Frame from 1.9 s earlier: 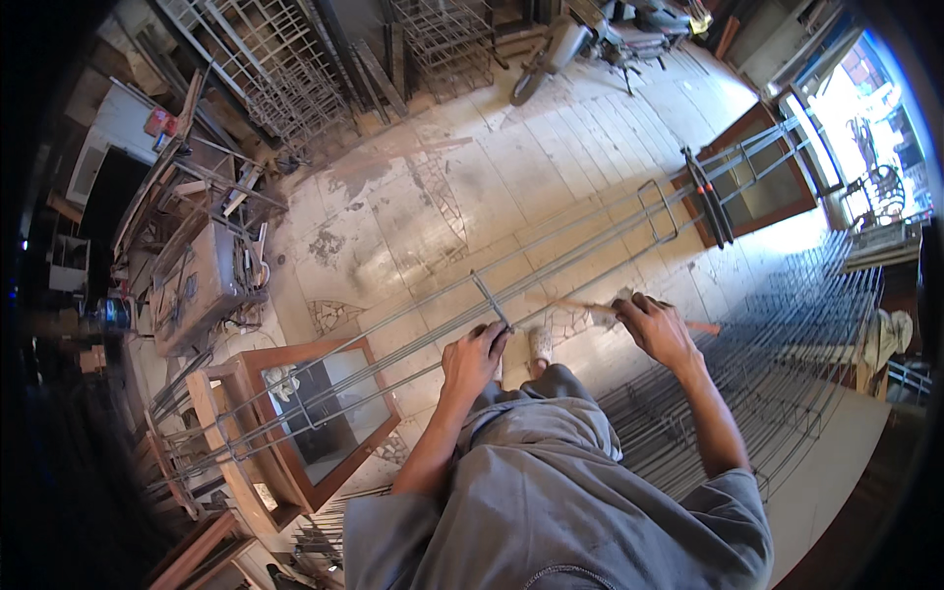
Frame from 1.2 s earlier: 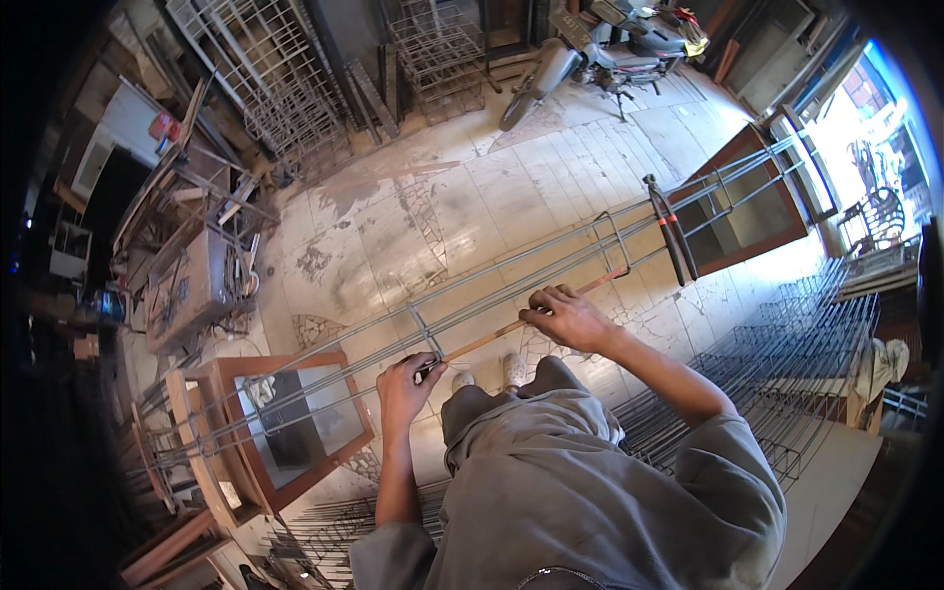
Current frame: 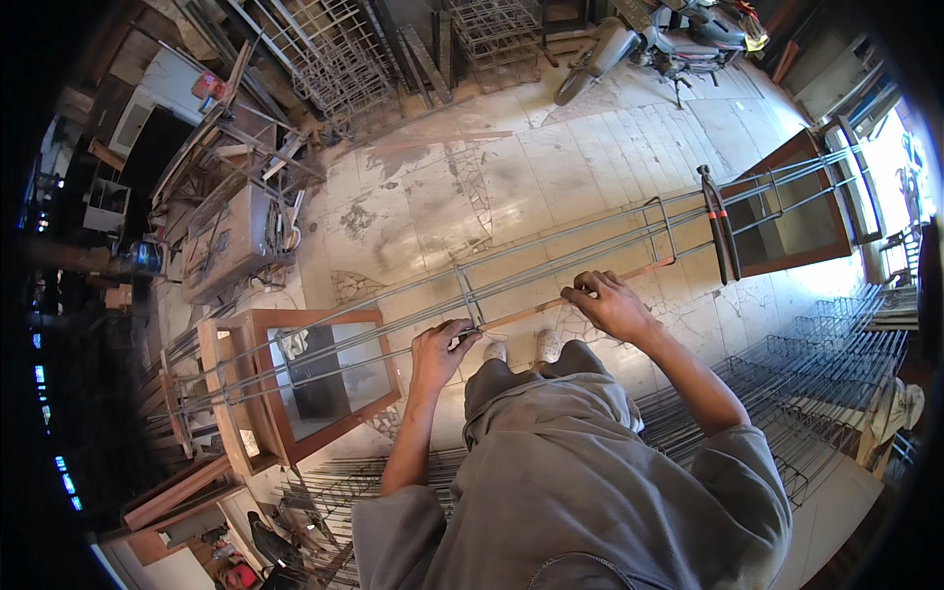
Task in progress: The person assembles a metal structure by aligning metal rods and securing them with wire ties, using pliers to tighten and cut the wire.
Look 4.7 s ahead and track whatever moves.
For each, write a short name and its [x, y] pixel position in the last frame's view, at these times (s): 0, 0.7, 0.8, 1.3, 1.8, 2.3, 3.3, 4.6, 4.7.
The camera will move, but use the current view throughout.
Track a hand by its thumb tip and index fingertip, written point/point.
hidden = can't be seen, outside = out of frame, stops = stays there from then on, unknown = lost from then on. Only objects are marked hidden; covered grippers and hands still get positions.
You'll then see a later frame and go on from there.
thin wooden stick: [578, 296] [602, 259] [606, 256] stops
black pliers with orange bands: [718, 223] [718, 223] [718, 223] [715, 216] [730, 207] [599, 310] [501, 350] [523, 346] [524, 345]
left hand: [479, 335]/[468, 325] [477, 334]/[473, 325] [474, 335]/[473, 325] [472, 337]/[469, 329] [469, 337]/[469, 326] [479, 351]/[481, 326] [490, 343]/[487, 320] [558, 372]/[559, 327] [554, 371]/[558, 320]
right hand: [588, 308]/[569, 294] [600, 268]/[602, 245] [599, 266]/[606, 240] [704, 245]/[727, 221] [725, 219]/[735, 216] [618, 347]/[624, 346] [522, 396]/[534, 369] [553, 375]/[519, 337] [561, 362]/[508, 335]

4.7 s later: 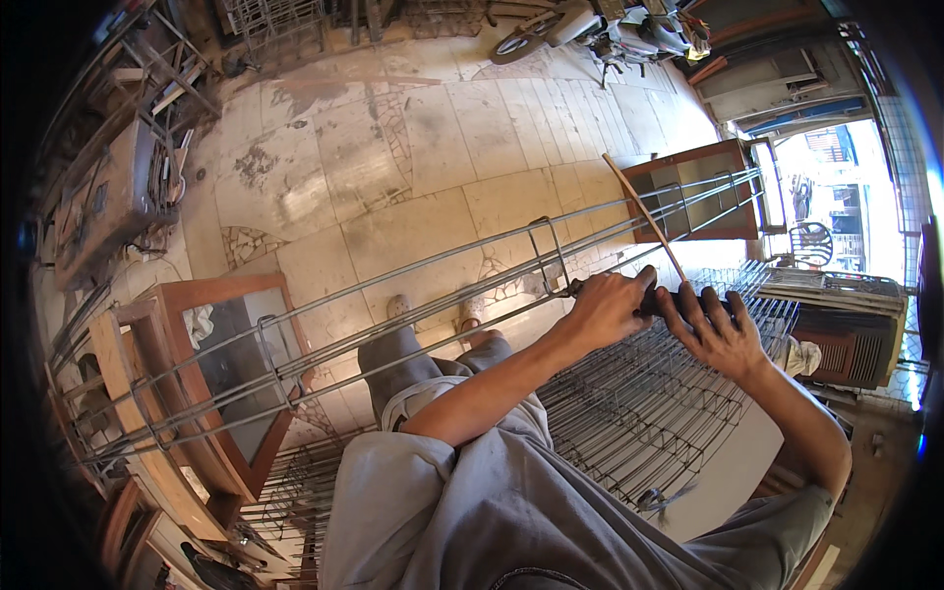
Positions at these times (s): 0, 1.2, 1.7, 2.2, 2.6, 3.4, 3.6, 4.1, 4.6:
black pliers with orange bands: [645, 301] [627, 285] [629, 291] [631, 295] [628, 287] [631, 329] [634, 321] stops
left hand: [644, 323]/[645, 278] [559, 302]/[547, 296] [560, 297]/[550, 288] [556, 298]/[550, 283] [558, 297]/[551, 284] [613, 344]/[631, 301] [619, 329]/[632, 297] [631, 345]/[655, 304] [628, 334]/[648, 306]
right hand: [687, 313]/[660, 292] [664, 304]/[656, 272] [669, 323]/[665, 304] [665, 325]/[671, 309] [661, 311]/[673, 296] [662, 328]/[664, 349] [656, 349]/[667, 321] [654, 355]/[663, 331] [669, 356]/[670, 315]

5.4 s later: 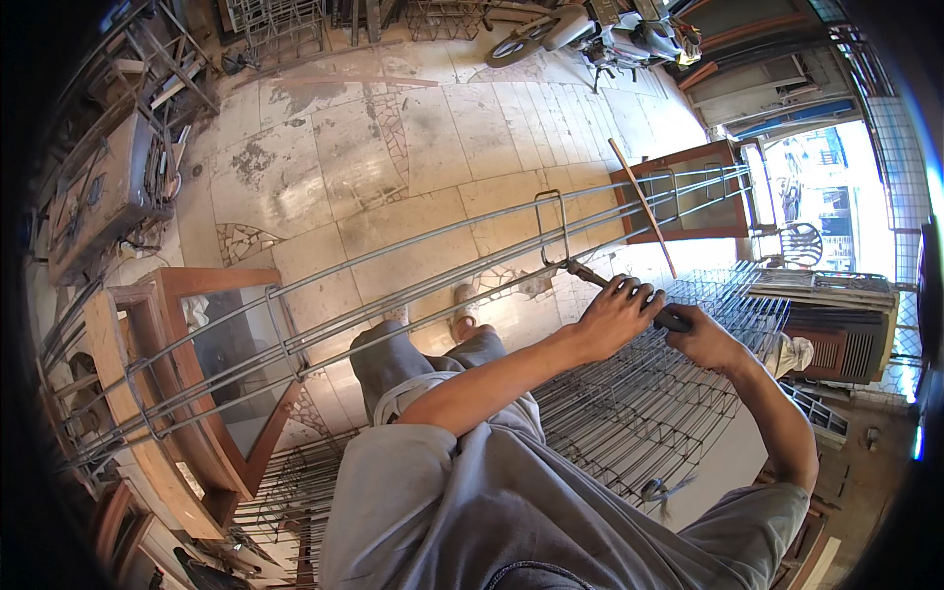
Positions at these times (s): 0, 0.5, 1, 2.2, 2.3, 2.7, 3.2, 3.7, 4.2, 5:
black pliers with orange bands: [628, 294] [631, 339] [591, 387] [634, 230] [632, 230] [625, 229] [607, 243] [348, 478] [205, 473] hidden
left hand: [625, 319]/[655, 289] [635, 345]/[648, 301] [560, 288]/[567, 314] [495, 344]/[487, 343] [473, 348]/[469, 342] [454, 336]/[452, 328] [365, 428]/[363, 419] [175, 499]/[176, 495] [177, 493]/[173, 488] [307, 403]/[289, 397]
right hand: [669, 341]/[658, 312] [659, 386]/[646, 356] [593, 440]/[586, 403] [582, 286]/[595, 252] [583, 289]/[594, 253] [582, 298]/[597, 248] [602, 275]/[620, 237] [426, 447]/[383, 429] [242, 459]/[222, 449] [506, 348]/[510, 337]

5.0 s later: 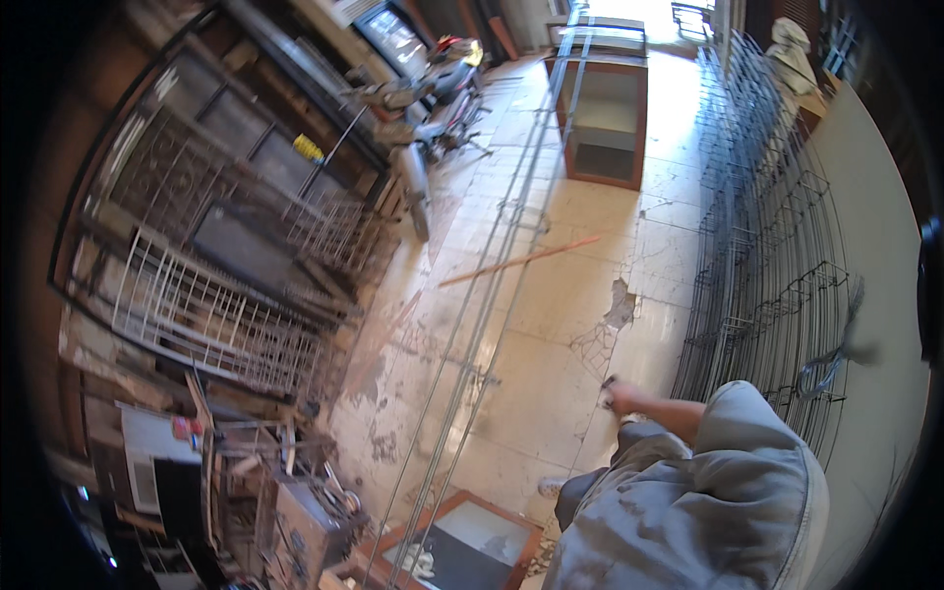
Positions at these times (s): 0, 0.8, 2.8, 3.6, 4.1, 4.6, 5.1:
left hand: [487, 553]/[476, 556] [603, 325]/[596, 328] [600, 581]/[586, 575] outside [498, 582]/[495, 557] [408, 580]/[423, 552] [388, 570]/[404, 552]
right hand: [612, 400]/[611, 388] [674, 279]/[677, 280] [719, 555]/[709, 556] [517, 493]/[518, 509] [516, 541]/[533, 541] [481, 577]/[509, 581] [469, 572]/[495, 585]

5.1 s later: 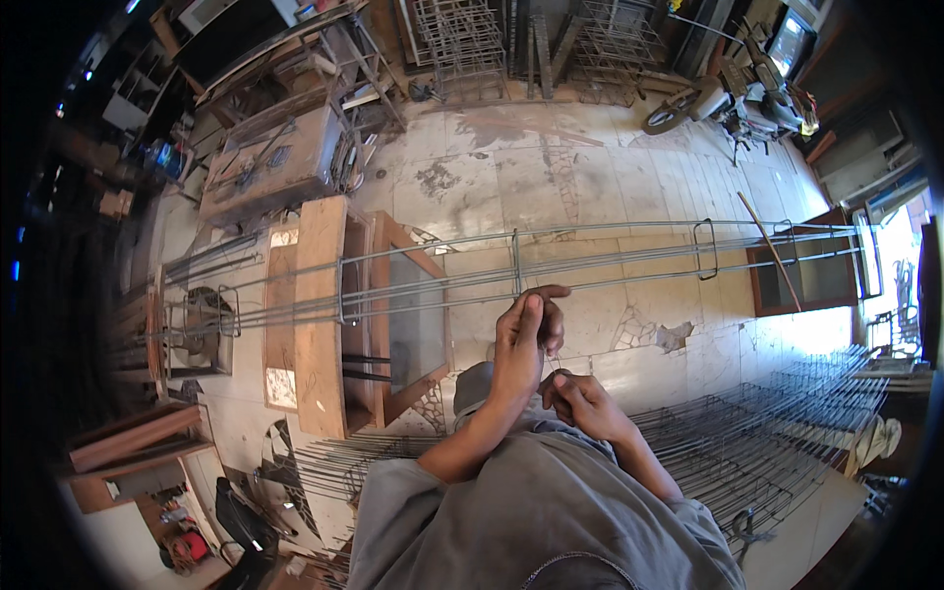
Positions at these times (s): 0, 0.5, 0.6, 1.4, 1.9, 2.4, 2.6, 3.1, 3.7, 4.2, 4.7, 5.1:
thin wooden stick: [773, 249] [773, 249] [773, 249] [773, 249] [773, 249] [782, 256] [763, 255] [628, 281] [627, 282] [628, 284] [626, 285] [748, 230]
left hand: [533, 295]/[561, 297] [516, 288]/[528, 304] [472, 274]/[487, 293] [546, 231]/[560, 241] [531, 278]/[548, 282] [467, 445]/[475, 431] [491, 367]/[480, 368] [508, 301]/[495, 293] [527, 301]/[515, 292] [531, 303]/[519, 291] [529, 302]/[515, 289] [526, 334]/[514, 335]
right hand: [557, 376]/[548, 409] [562, 400]/[559, 403] [573, 404]/[575, 402] [688, 398]/[695, 386] [724, 369]/[719, 363] [771, 255]/[772, 240] [744, 258]/[740, 245] [633, 291]/[623, 277] [637, 292]/[629, 277] [637, 293]/[629, 279] [635, 292]/[628, 278] [751, 242]/[751, 234]

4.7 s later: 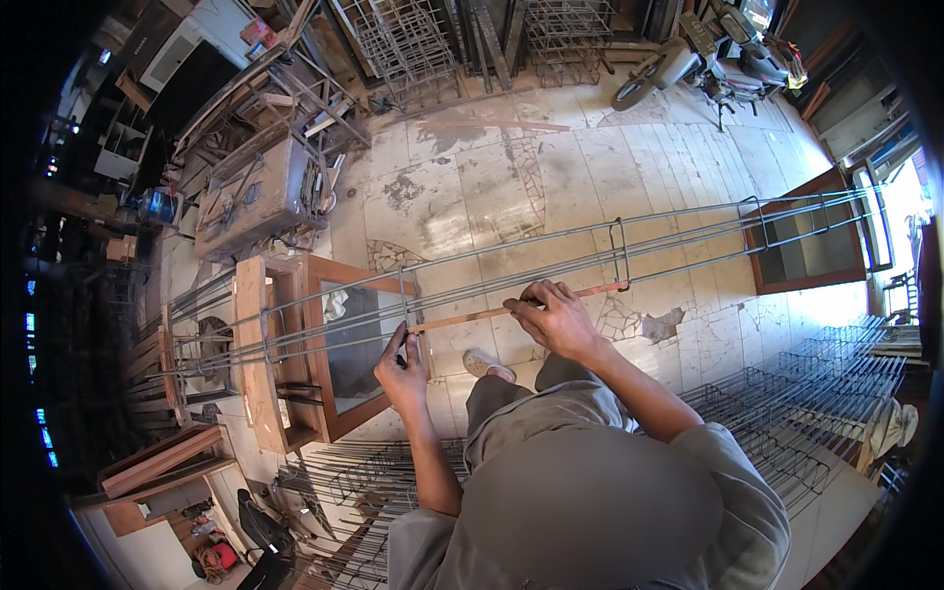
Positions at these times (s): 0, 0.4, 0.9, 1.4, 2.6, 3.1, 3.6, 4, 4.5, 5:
thin wooden stick: [518, 308] [686, 222] [687, 244] stops
left hand: [411, 336]/[400, 324] [379, 376]/[379, 374] [426, 356]/[438, 352] [497, 360]/[504, 346] [392, 342]/[390, 327] [383, 347]/[376, 336] [365, 344]/[364, 330] [343, 349]/[340, 346] [321, 345]/[324, 335] [321, 354]/[319, 338]
right hand: [522, 318]/[510, 305] [691, 237]/[693, 226] [640, 280]/[647, 258] [506, 364]/[503, 350] [428, 361]/[431, 358] [437, 363]/[437, 359] [426, 372]/[430, 373] [425, 377]/[430, 379] [421, 385]/[424, 384] [429, 378]/[431, 377]

